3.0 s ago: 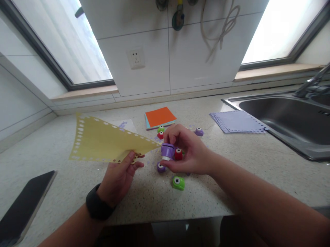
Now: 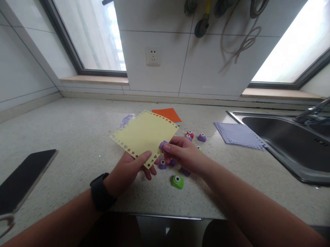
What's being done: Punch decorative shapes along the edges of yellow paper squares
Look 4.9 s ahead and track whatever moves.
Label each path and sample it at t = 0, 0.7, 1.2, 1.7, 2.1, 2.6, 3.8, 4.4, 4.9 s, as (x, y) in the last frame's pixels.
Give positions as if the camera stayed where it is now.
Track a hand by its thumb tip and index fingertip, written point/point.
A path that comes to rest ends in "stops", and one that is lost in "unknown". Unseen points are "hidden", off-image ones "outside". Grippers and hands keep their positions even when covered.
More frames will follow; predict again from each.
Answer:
yellow paper square: (145, 136) (144, 141) (149, 147) (149, 146) (148, 146) (145, 146) (144, 134) (144, 136) (143, 136)
purple craft punch: (163, 146) (164, 145) (164, 146) (164, 147) (164, 147) (164, 145) (181, 133) (180, 141) (181, 143)
left hand: (152, 151)/(155, 158) (153, 154)/(157, 155) (155, 155)/(160, 157) (156, 156)/(160, 155) (157, 156)/(161, 156) (154, 155)/(158, 157) (143, 147)/(156, 145) (143, 147)/(151, 145) (143, 146)/(150, 142)
right hand: (161, 147)/(160, 149) (162, 145)/(164, 151) (161, 146)/(165, 152) (161, 146)/(164, 152) (160, 146)/(164, 152) (162, 143)/(164, 150) (179, 130)/(180, 135) (178, 136)/(182, 144) (178, 138)/(180, 142)

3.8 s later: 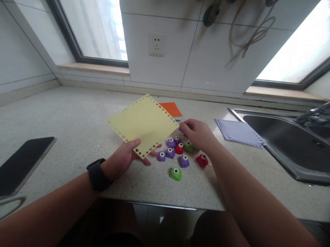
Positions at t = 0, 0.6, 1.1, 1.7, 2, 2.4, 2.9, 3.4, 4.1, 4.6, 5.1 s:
yellow paper square: (144, 125) (144, 128) (144, 128) (126, 120) (126, 123) (130, 121) (134, 120) (138, 119) (152, 142) (151, 139) (148, 138)
purple craft punch: (182, 128) (180, 135) (181, 138) (188, 134) (188, 134) (188, 134) (188, 134) (188, 134) (188, 134) (188, 134) hidden
red craft punch: hidden hidden hidden (166, 127) (166, 127) (171, 131) (175, 124) (176, 135) (185, 136) (193, 115) (201, 119)
left hand: (143, 138)/(156, 138) (143, 138)/(152, 137) (143, 138)/(151, 134) (133, 130)/(138, 131) (133, 130)/(138, 133) (135, 132)/(140, 135) (141, 136)/(143, 130) (147, 139)/(147, 130) (144, 139)/(149, 136) (145, 137)/(148, 135) (143, 135)/(143, 134)
right hand: (180, 123)/(181, 129) (178, 130)/(182, 138) (179, 132)/(180, 136) (184, 123)/(182, 126) (174, 129)/(168, 125) (173, 131)/(168, 130) (175, 120)/(177, 123) (174, 139)/(167, 119) (182, 138)/(173, 132) (188, 121)/(188, 112) (190, 134)/(199, 115)

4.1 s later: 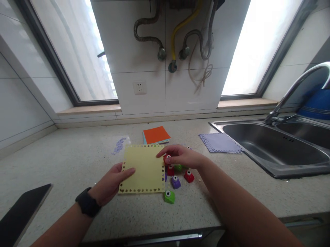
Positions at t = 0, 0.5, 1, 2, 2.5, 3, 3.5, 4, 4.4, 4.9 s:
yellow paper square: (143, 169) (142, 166) (140, 166) (139, 169) (139, 164) (137, 161) (139, 164) (141, 168) stops
red craft punch: (167, 158) (171, 139) (172, 144) (166, 153) (164, 153) (164, 152) (164, 153) (163, 157) (162, 158) (162, 160)
left hand: (134, 168)/(140, 164) (136, 165)/(139, 163) (134, 164)/(135, 163) (133, 166)/(135, 165) (135, 166)/(135, 163) (132, 164)/(132, 161) (134, 166)/(134, 163) (136, 168)/(137, 166) stops
right hand: (165, 160)/(158, 157) (168, 145)/(168, 137) (168, 157)/(171, 142) (163, 166)/(164, 149) (161, 162)/(162, 150) (161, 155)/(162, 150) (162, 152)/(161, 154) (161, 154)/(162, 159) (160, 156)/(162, 161) (160, 158)/(161, 163)

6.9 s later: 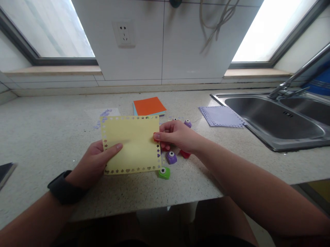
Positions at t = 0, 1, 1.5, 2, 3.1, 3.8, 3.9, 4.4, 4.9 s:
yellow paper square: (132, 144) (132, 144) (133, 144) (132, 144) (132, 144) (132, 144) (132, 144) (135, 146) (128, 139)
red craft punch: (156, 137) (156, 137) (156, 137) (156, 137) (167, 123) (172, 123) (172, 123) (167, 134) (169, 135)
left hand: (124, 145)/(127, 142) (125, 145)/(128, 142) (125, 146)/(128, 142) (125, 146)/(128, 142) (123, 147)/(126, 143) (123, 145)/(127, 140) (123, 145)/(127, 140) (124, 145)/(127, 138) (118, 140)/(121, 133)
right hand: (152, 137)/(162, 142) (152, 137)/(162, 140) (152, 137)/(163, 141) (151, 138)/(161, 139) (162, 118)/(166, 123) (165, 125)/(168, 126) (165, 127)/(168, 126) (164, 133)/(172, 133) (171, 120)/(172, 124)

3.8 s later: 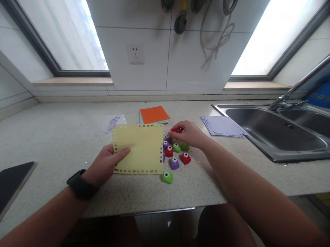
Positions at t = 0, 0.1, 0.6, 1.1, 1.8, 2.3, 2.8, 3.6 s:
yellow paper square: (139, 149) (139, 149) (141, 151) (135, 144) (126, 135) (133, 143) (135, 146) (138, 150)
red craft punch: (175, 131) (175, 131) (171, 141) stops
green craft punch: (167, 177) (167, 177) (167, 177) (167, 177) (167, 177) (166, 148) (182, 115) (180, 122)
left hand: (132, 150)/(135, 145) (132, 150)/(134, 145) (132, 150)/(135, 144) (127, 144)/(130, 139) (122, 140)/(122, 134) (127, 143)/(128, 138) (130, 146)/(129, 141) (127, 146)/(125, 145)
right hand: (169, 133)/(172, 134) (169, 135)/(172, 134) (168, 140)/(175, 141) (174, 128)/(175, 132) (173, 174)/(171, 167) (167, 154)/(168, 149) (180, 115)/(185, 114) (175, 131)/(181, 119)

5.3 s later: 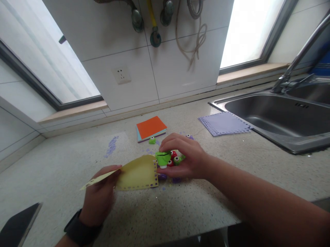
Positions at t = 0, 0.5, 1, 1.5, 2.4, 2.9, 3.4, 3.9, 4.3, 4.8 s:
green craft punch: (163, 159) (164, 159) (163, 159) (162, 148) (160, 153) (156, 159) (156, 160) stops
left hand: (119, 171)/(119, 169) (119, 171)/(119, 169) (119, 172)/(119, 169) (122, 169)/(121, 165) (124, 171)/(125, 167) stops
right hand: (158, 174)/(161, 156) (159, 174)/(162, 156) (158, 174)/(162, 155) (156, 158)/(157, 144) (155, 155)/(158, 154) (153, 160)/(163, 163) (152, 161)/(161, 163) (152, 164)/(162, 163) stops

